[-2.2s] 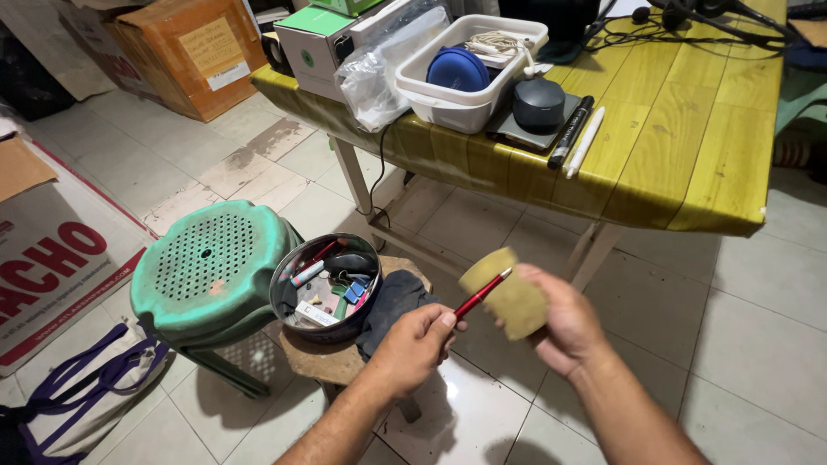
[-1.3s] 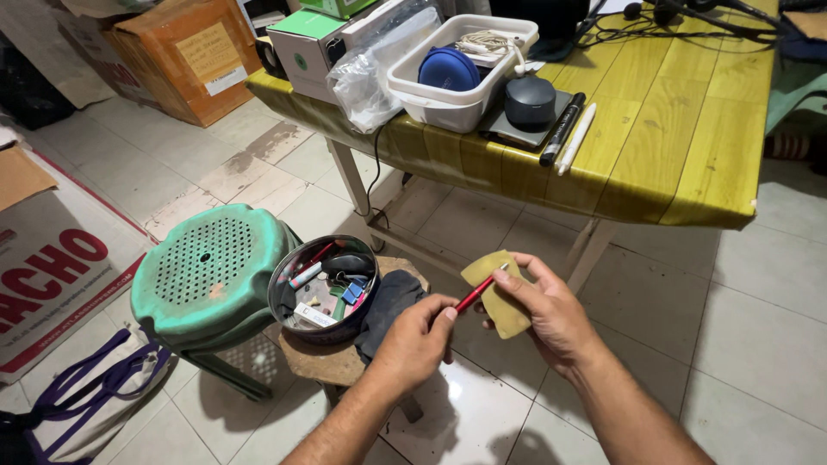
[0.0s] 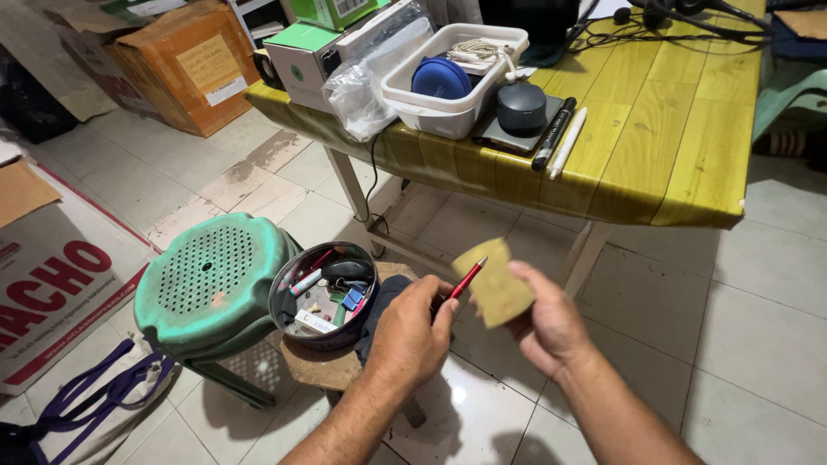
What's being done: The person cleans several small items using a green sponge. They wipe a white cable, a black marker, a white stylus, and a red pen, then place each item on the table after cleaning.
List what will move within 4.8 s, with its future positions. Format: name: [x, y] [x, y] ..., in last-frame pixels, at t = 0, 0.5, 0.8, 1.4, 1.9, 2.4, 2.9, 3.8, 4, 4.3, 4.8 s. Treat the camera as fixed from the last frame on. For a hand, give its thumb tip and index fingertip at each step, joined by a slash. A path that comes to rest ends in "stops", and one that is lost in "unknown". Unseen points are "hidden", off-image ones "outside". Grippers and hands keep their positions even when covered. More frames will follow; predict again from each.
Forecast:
yellow and green sponge: [496, 283] [473, 277] [477, 270] [477, 272] [492, 262] [474, 272] [504, 281] [517, 262] [459, 289] [472, 275] [457, 285]
red pen: [461, 285] [454, 291] [450, 295] [451, 295] [458, 291] [448, 298] [457, 286] [449, 285] [447, 289] [445, 296] [456, 262]
left hand: [454, 301]/[446, 299] [450, 301]/[446, 297] [447, 300]/[444, 296] [441, 299]/[442, 297] [442, 300]/[441, 300] [439, 302]/[438, 301] [442, 301]/[441, 298] [434, 294]/[443, 306] [431, 298]/[449, 306] [434, 297]/[449, 310] [438, 295]/[448, 299]
right hand: [517, 264]/[491, 270] [477, 310]/[468, 275] [482, 306]/[475, 266] [483, 307]/[472, 270] [493, 299]/[482, 266] [474, 309]/[464, 280] [517, 273]/[513, 255] [523, 259]/[524, 227] [462, 322]/[449, 277] [478, 308]/[471, 259] [463, 324]/[454, 282]

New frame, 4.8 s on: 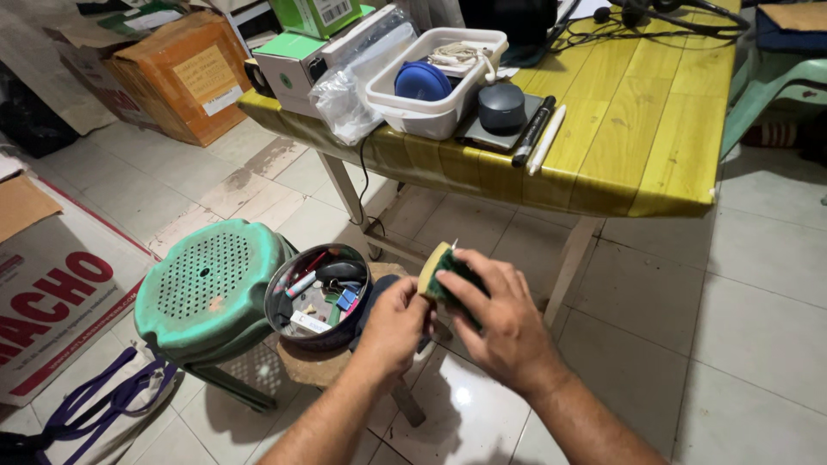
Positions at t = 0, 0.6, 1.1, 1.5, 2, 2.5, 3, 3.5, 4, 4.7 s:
yellow and green sponge: [446, 276] [510, 260] [559, 235] [565, 237] [562, 245] [557, 243] [551, 248] [546, 233] [557, 239] [640, 167]
red pen: [444, 255] [453, 209] [513, 103] [540, 115] [579, 132] [561, 125] stops
left hand: [431, 288]/[440, 291] [446, 241]/[446, 231] [517, 128]/[501, 104] [539, 136]/[530, 131] [587, 137]/[561, 139] [567, 137]/[547, 134] [573, 135]/[552, 117] [559, 209]/[546, 185] [484, 245]/[482, 214] [316, 286]/[315, 264]
right hand: [453, 315]/[443, 273] [509, 262]/[518, 231] [588, 231]/[566, 208] [594, 229]/[567, 214] [591, 233]/[562, 217] [584, 233]/[560, 223] [582, 236]/[558, 222] [582, 229]/[555, 210] [551, 247]/[565, 215] [628, 206]/[635, 168]

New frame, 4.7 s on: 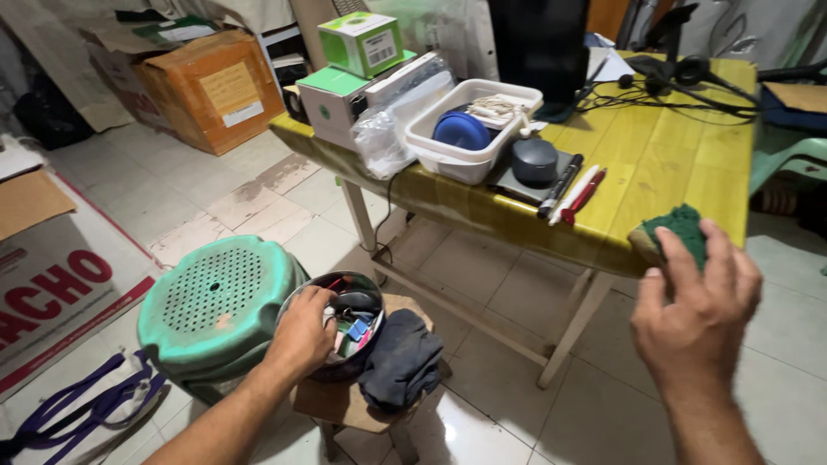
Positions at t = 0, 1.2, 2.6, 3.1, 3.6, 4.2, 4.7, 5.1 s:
yellow and green sponge: [669, 240] [667, 243] [466, 341] [482, 342] [501, 317] [501, 282] [512, 280] [533, 290]
blue binder clip: [358, 329] [350, 321] [462, 299] [470, 306] [463, 309] [462, 309] [465, 307] [463, 299]
left hand: [334, 320]/[335, 298] [339, 305]/[333, 308] [442, 288]/[441, 285] [462, 311]/[466, 297] [459, 307]/[462, 293] [447, 295]/[460, 304] [450, 299]/[461, 299] [461, 321]/[450, 282]
right hand: [655, 275]/[664, 241] [660, 265]/[665, 234] [473, 302]/[461, 296] [488, 305]/[475, 302] [526, 284]/[504, 287] [496, 313]/[490, 275] [513, 311]/[513, 271] [527, 297]/[532, 263]

